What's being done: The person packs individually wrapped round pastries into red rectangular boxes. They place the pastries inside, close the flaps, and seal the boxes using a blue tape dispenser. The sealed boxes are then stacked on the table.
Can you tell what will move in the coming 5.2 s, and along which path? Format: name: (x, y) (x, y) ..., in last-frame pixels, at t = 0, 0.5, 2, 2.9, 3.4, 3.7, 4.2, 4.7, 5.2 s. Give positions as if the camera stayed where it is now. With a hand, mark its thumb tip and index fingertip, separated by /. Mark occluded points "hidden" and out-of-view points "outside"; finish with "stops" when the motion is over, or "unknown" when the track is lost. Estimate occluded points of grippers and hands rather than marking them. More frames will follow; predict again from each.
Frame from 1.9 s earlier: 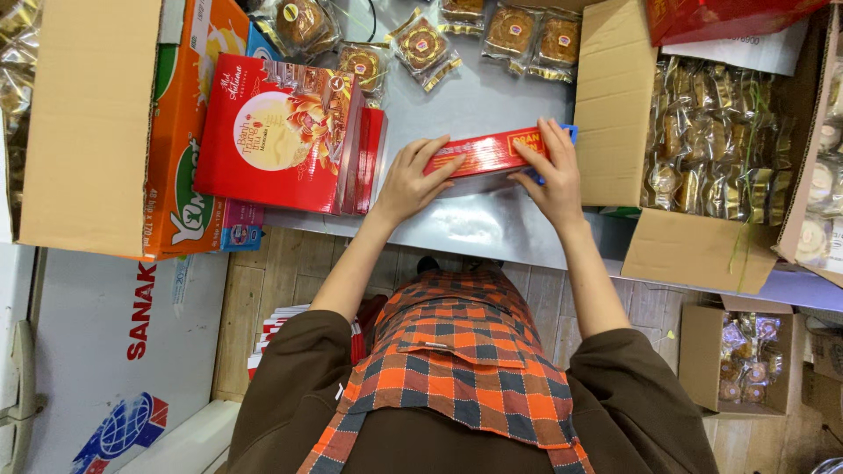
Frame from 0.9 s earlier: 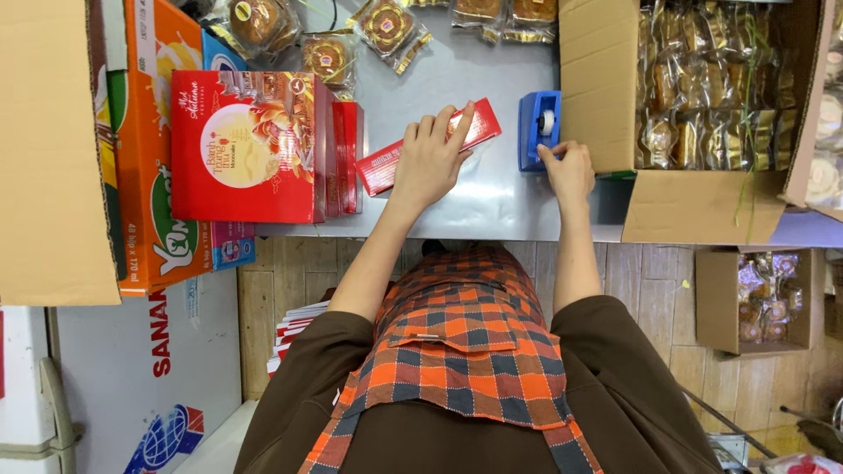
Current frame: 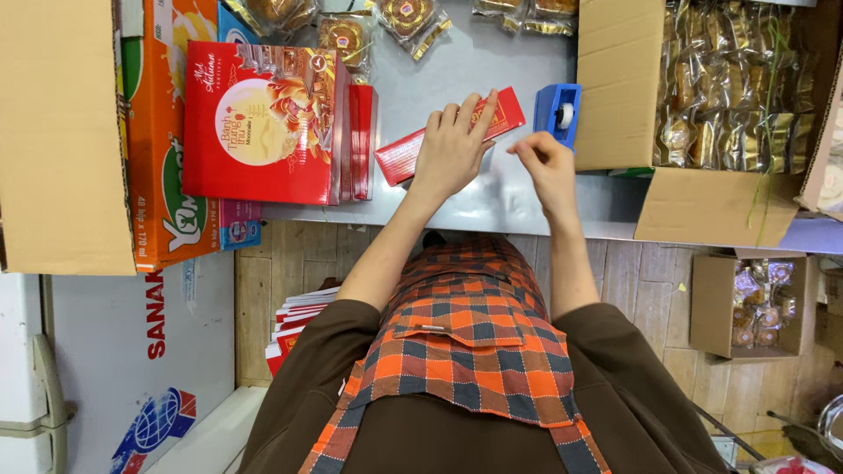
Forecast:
red rectangular pastry box: (450, 138) (450, 133) (451, 132) (450, 125) (448, 121) (455, 115) (451, 109) (454, 103) (467, 145)
left hand: (491, 146)/(492, 90) (487, 146)/(502, 115) (498, 129)/(497, 111) (420, 170)/(393, 139) (417, 170)/(400, 147) (425, 175)/(412, 150) (425, 171)/(409, 145) (430, 148)/(402, 149) (435, 194)/(421, 168)
right hand: (521, 146)/(516, 152) (509, 125)/(502, 139) (576, 146)/(570, 152) (493, 178)/(489, 179) (427, 154)/(426, 169) (435, 145)/(438, 168) (442, 150)/(446, 165) (438, 149)/(442, 173) (523, 127)/(490, 128)

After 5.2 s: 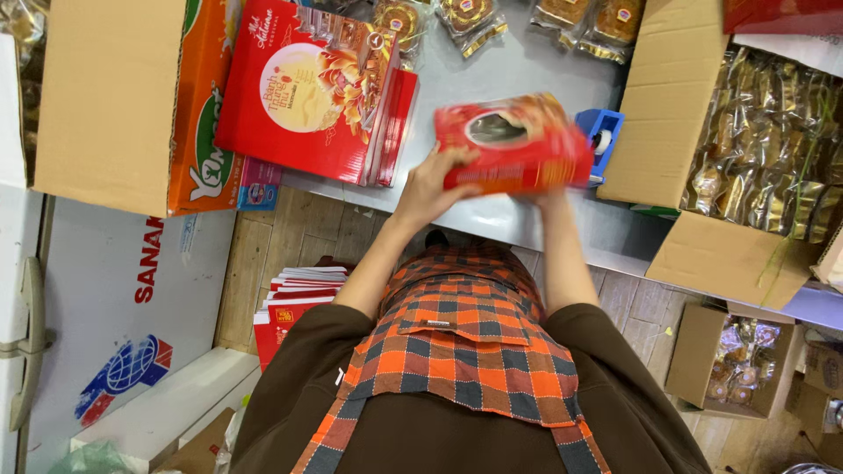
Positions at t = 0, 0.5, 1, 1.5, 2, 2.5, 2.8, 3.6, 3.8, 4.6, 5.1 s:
red rectangular pastry box: (511, 145) (495, 118) (486, 132) (498, 138) (508, 139) (475, 154) (482, 156) (468, 156) (478, 156) (494, 170) (499, 166)
wrapped golden-brown pastry: (560, 12) (560, 12) (560, 12) (560, 12) (560, 12) (560, 12) (560, 12) outside (548, 9) (532, 176) (565, 130)
left hand: (474, 187)/(466, 158) (498, 151)/(476, 96) (492, 164)/(475, 93) (484, 125)/(485, 67) (475, 140)/(471, 107) (524, 80)/(517, 73) (498, 99)/(516, 68) (471, 50)/(471, 49) (481, 53)/(480, 52) (499, 66)/(498, 65) (514, 61)/(512, 60)
right hand: (568, 138)/(533, 134) (475, 221)/(510, 160) (505, 170)/(512, 139) (495, 167)/(533, 119) (529, 191)/(546, 121) (493, 227)/(503, 200) (501, 245)/(494, 232) (551, 0)/(532, 22) (561, 21)/(557, 29) (515, 167)/(553, 151) (581, 170)/(587, 161)

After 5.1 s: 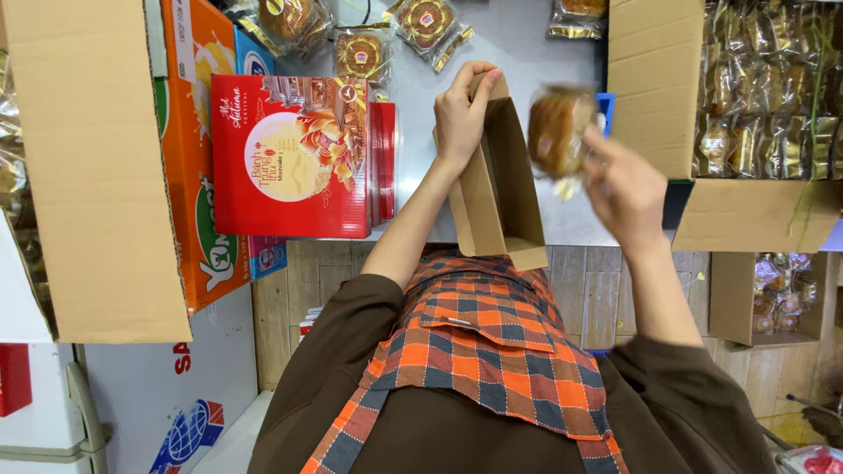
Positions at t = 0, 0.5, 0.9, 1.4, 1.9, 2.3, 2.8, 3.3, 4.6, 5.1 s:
red rectangular pastry box: (499, 178) (493, 174) (503, 173) (489, 173) (499, 171) (500, 172) (498, 184) (500, 204) (486, 165) (484, 167)
wrapped golden-brown pastry: (560, 132) (519, 206) (502, 205) stops
wrapped golden-brown pastry: (580, 9) (580, 9) (580, 9) (572, 6) (602, 75) (511, 129) (503, 142) (508, 163) (549, 151) (549, 151)
left hand: (492, 72)/(490, 70) (503, 67)/(499, 65) (504, 67)/(500, 64) (492, 69)/(490, 65) (501, 63)/(498, 60) (507, 65)/(503, 62) (507, 76)/(504, 73) (523, 102)/(523, 98) (490, 58)/(488, 58) (483, 53)/(480, 53)
right hand: (585, 168)/(589, 159) (536, 232)/(544, 228) (551, 136)/(545, 149) (584, 9)/(568, 29) (629, 87)/(661, 72) (516, 158)/(522, 155) (495, 156)/(497, 145) (507, 197)/(507, 190) (766, 129)/(774, 109) (797, 205)/(829, 212)

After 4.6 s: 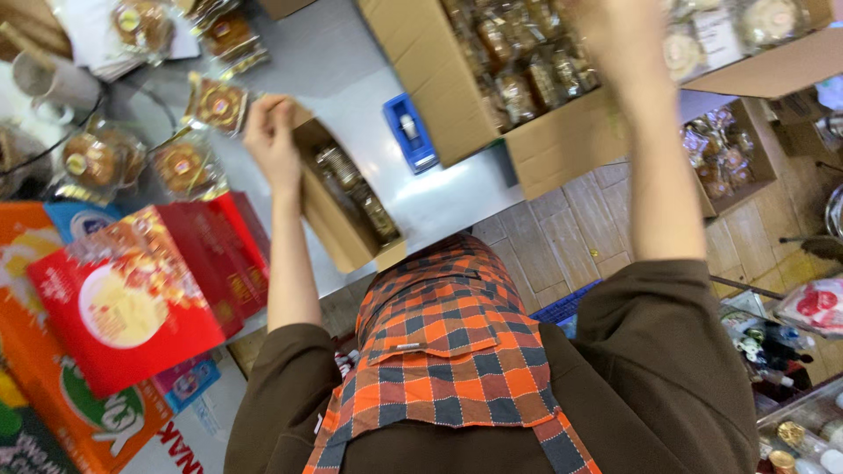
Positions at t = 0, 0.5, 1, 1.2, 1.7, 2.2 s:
red rectangular pastry box: (342, 191) (344, 193) (381, 172) (375, 180) (366, 189) (352, 202)
wrapped white pastry: hidden (665, 69) (500, 144) (391, 193) (395, 215) (393, 211)
left hand: (285, 103)/(286, 102) (277, 101)/(278, 101) (349, 112)/(305, 82) (338, 124)/(301, 84) (331, 136)/(300, 94) (312, 145)/(252, 109)
right hand: (532, 53)/(526, 35) (658, 80)/(692, 70) unknown

